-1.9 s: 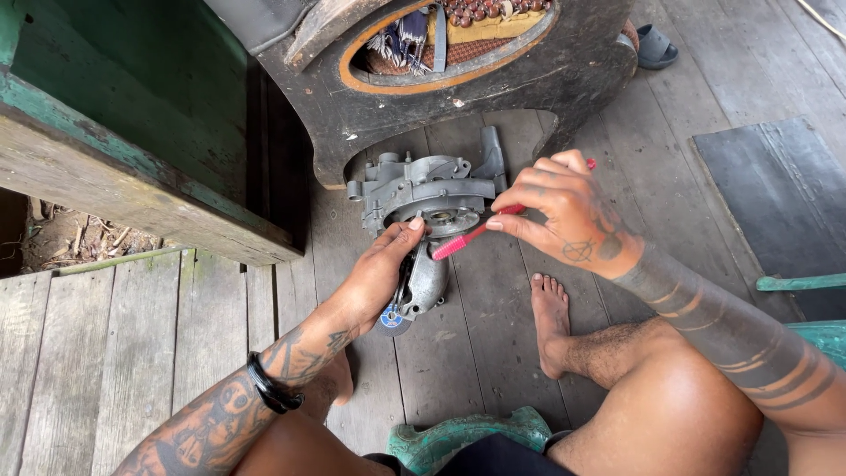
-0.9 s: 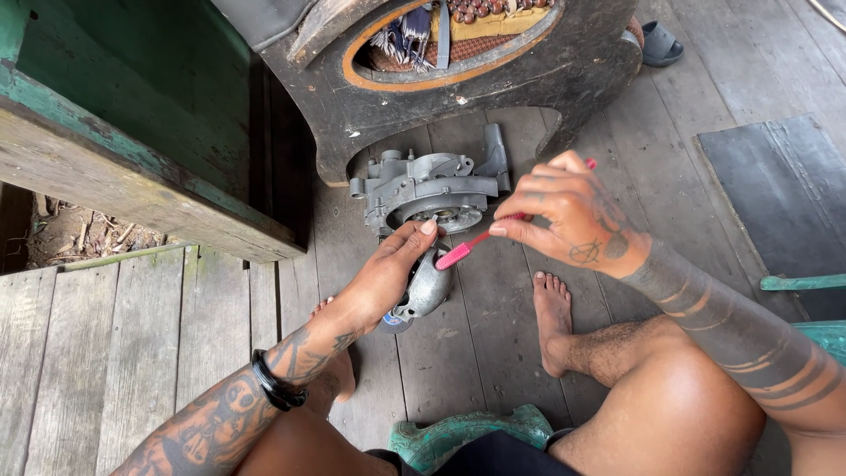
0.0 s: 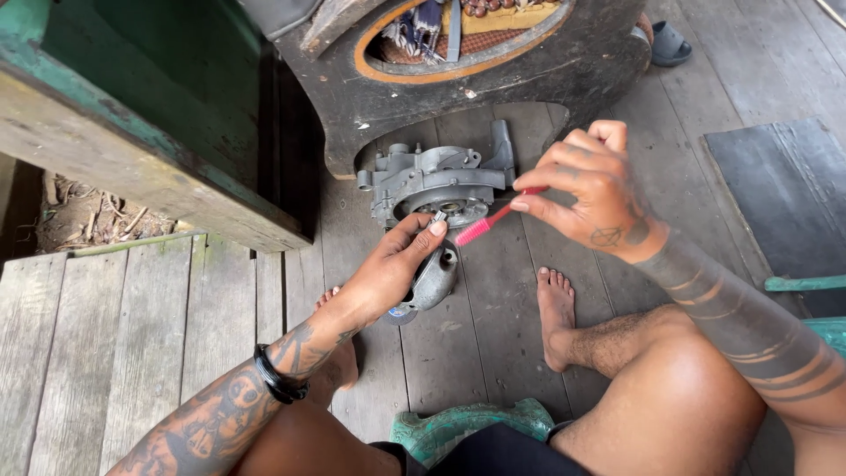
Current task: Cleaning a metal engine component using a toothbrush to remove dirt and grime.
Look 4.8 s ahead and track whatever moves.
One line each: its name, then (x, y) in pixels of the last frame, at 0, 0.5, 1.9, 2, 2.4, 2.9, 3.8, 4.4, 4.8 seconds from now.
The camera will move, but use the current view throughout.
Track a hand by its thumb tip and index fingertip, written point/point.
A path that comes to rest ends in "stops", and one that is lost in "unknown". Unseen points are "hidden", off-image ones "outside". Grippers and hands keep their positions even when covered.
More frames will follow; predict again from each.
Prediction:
red toothbrush: (527, 194) (506, 202) (605, 220) (570, 261) (564, 265) (559, 261) (548, 260) (543, 269) (551, 262)
small domed metal engine cover: (432, 275) (417, 265) (473, 302) (473, 303) (467, 311) (456, 334) stops
left hand: (438, 223)/(448, 234) (407, 222)/(411, 211) (465, 274)/(470, 233) (467, 270)/(477, 233) (466, 272)/(477, 254) (459, 280)/(475, 290) (465, 272)/(475, 283) (464, 284)/(473, 280) (458, 279)/(469, 278)
right hand: (509, 198)/(517, 190) (482, 208)/(491, 203) (594, 216)/(597, 218) (552, 264)/(559, 258) (543, 268)/(551, 261) (533, 267)/(542, 256) (526, 266)/(537, 255) (521, 276)/(531, 264) (531, 269)/(544, 253)

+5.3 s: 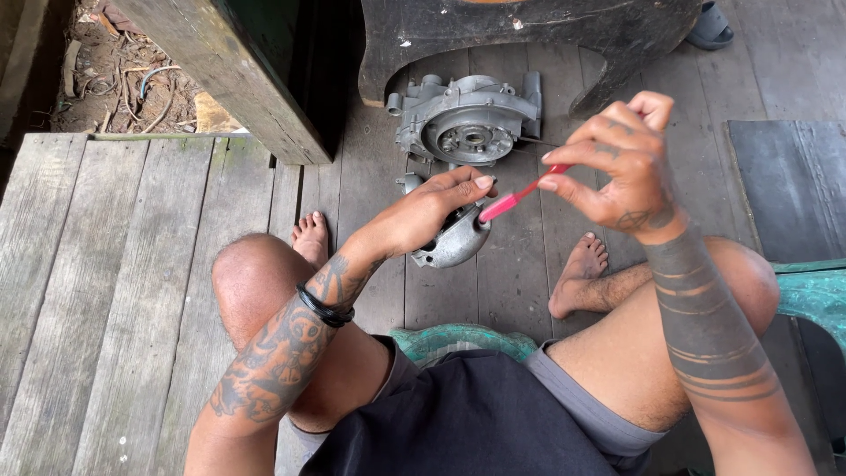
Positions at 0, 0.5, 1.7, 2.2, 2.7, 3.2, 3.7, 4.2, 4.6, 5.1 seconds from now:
red toothbrush: (555, 171) (552, 177) (562, 172) (563, 165) (553, 172) (562, 172) (572, 162) (555, 170) (560, 170) (572, 163)
small domed metal engine cover: (453, 235) (451, 233) (454, 227) (456, 230) (455, 230) (455, 227) (457, 221) stops
left hand: (479, 179)/(489, 205) (478, 176)/(490, 196) (472, 170)/(482, 186) (473, 173)/(485, 194) (473, 170)/(483, 192) (471, 168)/(480, 187) (470, 166)/(482, 174) stops
right hand: (533, 181)/(547, 170) (530, 188)/(545, 176) (542, 179)/(554, 170) (545, 172)/(559, 161) (533, 180)/(548, 170) (542, 182)/(555, 172) (550, 169)/(563, 162) (536, 179)/(550, 168) (542, 179)/(555, 172) (548, 171)/(564, 161)

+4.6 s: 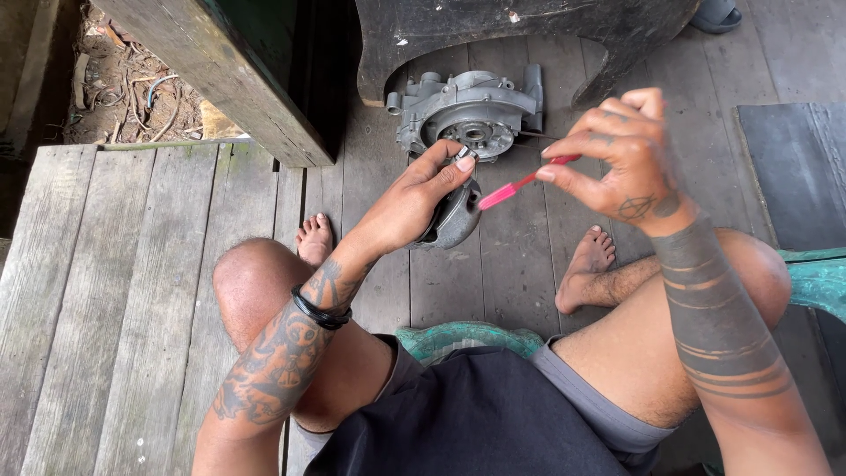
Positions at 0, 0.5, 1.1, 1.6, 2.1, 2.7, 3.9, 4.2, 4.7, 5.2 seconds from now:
small domed metal engine cover: (452, 214) (454, 214) (453, 213) (452, 219) (450, 216) (450, 216) (447, 216) (447, 215) (449, 217) (447, 231)
left hand: (463, 160)/(475, 164) (461, 159)/(474, 167) (462, 158)/(475, 164) (465, 162)/(476, 173) (458, 158)/(472, 172) (461, 158)/(473, 172) (455, 158)/(471, 169) (455, 156)/(471, 168) (455, 157)/(471, 171) (461, 167)/(480, 186)
right hand: (538, 171)/(551, 163) (544, 163)/(560, 152) (542, 162)/(558, 153) (526, 175)/(540, 164) (541, 159)/(554, 151) (531, 163)/(545, 152) (529, 170)/(544, 159) (530, 170)/(546, 160) (538, 166)/(553, 158) (524, 183)/(536, 164)

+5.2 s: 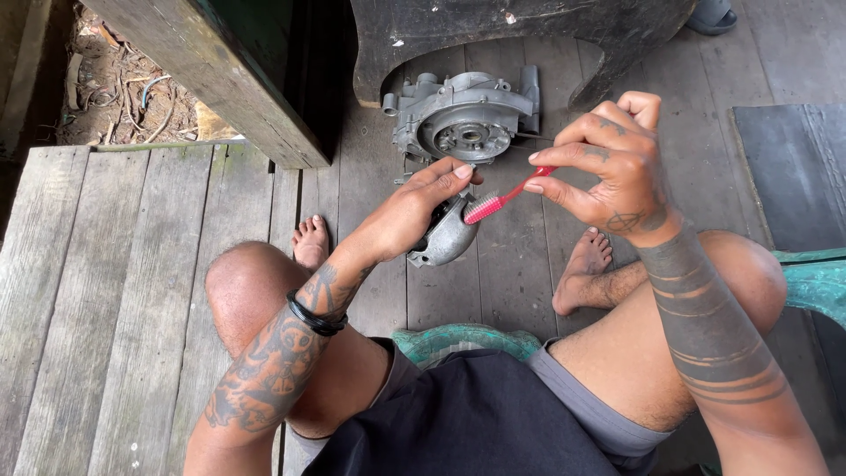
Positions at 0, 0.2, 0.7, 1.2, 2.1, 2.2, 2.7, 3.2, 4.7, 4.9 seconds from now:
red toothbrush: (543, 172) (563, 158) (550, 163) (582, 133) (502, 198) (503, 198) (529, 170) (534, 162) (507, 179) (513, 175)
small domed metal engine cover: (446, 233) (447, 233) (447, 232) (449, 206) (405, 158) (402, 157) (398, 152) (391, 149) (407, 162) (398, 157)
left hand: (459, 168)/(478, 187) (459, 170)/(478, 189) (459, 173)/(476, 190) (443, 151)/(456, 164) (373, 106)/(383, 122) (368, 106)/(374, 122) (368, 104)/(360, 118) (358, 100)/(358, 117) (380, 111)/(372, 132) (367, 108)/(361, 128)
right hand: (522, 184)/(534, 166) (539, 168)/(554, 154) (529, 171)/(543, 160) (560, 136)/(574, 131) (487, 189)/(492, 200) (492, 190)/(496, 201) (516, 164)/(528, 164) (520, 155)/(525, 157) (495, 173)/(499, 173) (503, 167)/(509, 166)

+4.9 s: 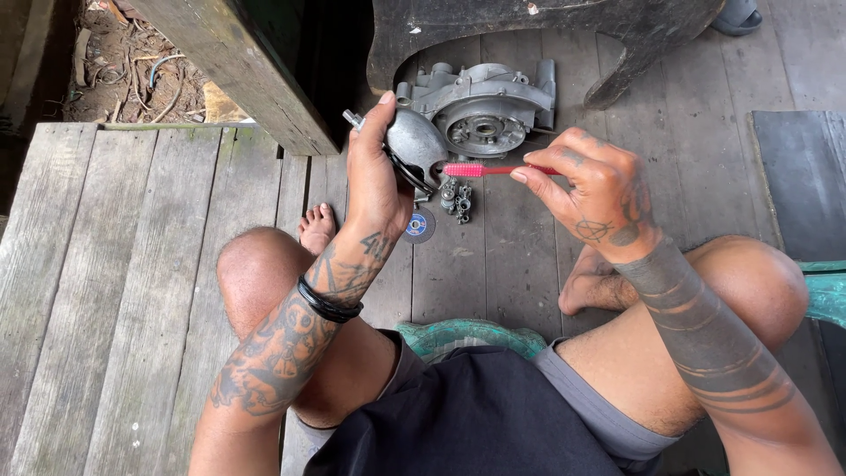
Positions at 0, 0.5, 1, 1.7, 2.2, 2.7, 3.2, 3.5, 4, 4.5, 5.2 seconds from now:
red toothbrush: (531, 171) (531, 182) (534, 175) (535, 166) (560, 151) (546, 166) (532, 181) (542, 183) (577, 141) (576, 148) (532, 165)
small domed metal engine cover: (414, 148) (415, 150) (418, 153) (422, 157) (422, 162) (416, 160) (437, 169) (447, 173) (466, 189) (467, 194) (443, 167)
left hand: (386, 97)/(378, 118) (388, 98)/(382, 119) (394, 99)/(386, 118) (395, 100)/(399, 120) (383, 97)/(418, 110) (375, 103)/(395, 120) (408, 110)/(419, 128) (419, 104)/(433, 124) (443, 123)/(459, 137) (461, 130)/(465, 140) (443, 123)/(426, 123)
right hand: (522, 162)/(528, 161) (518, 178)/(521, 179) (525, 171)/(528, 171) (520, 170)/(527, 160) (543, 162)/(552, 149) (529, 175)/(539, 159) (509, 185)/(522, 178) (517, 177)/(527, 174) (563, 120)/(564, 128) (556, 135)/(558, 134) (529, 166)/(531, 177)

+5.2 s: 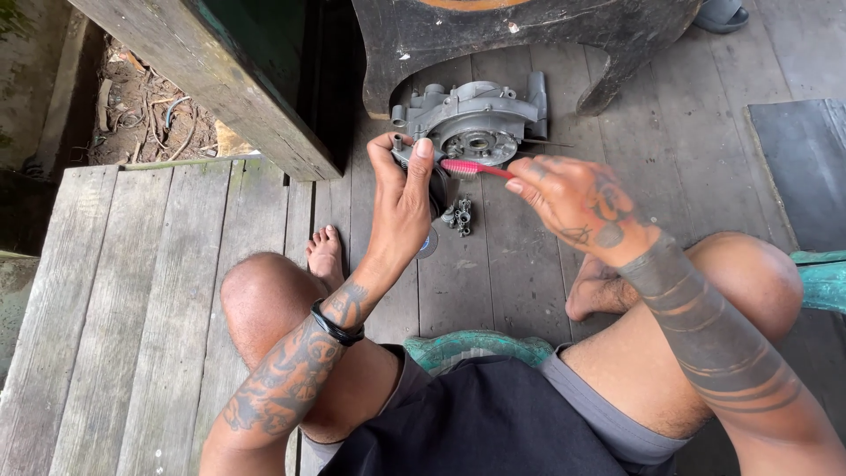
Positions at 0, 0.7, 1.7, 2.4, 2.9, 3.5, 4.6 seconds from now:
red toothbrush: (517, 177) (541, 159) (552, 157) (560, 160) (559, 160) (480, 199) (612, 149)
small domed metal engine cover: (430, 185) (438, 199) (442, 224) (444, 224) (443, 219) (448, 217) (491, 154)
left hand: (425, 144)/(412, 144) (440, 152)/(435, 157) (450, 161)/(449, 189) (440, 160)/(456, 186) (420, 146)/(457, 169) (418, 154)/(437, 182) (464, 107)/(506, 130)
right hand: (514, 179)/(518, 189) (516, 168)/(511, 155) (520, 178)/(516, 166) (536, 174)/(531, 162) (540, 163)/(533, 158) (440, 218)/(453, 211) (611, 186)/(586, 138)

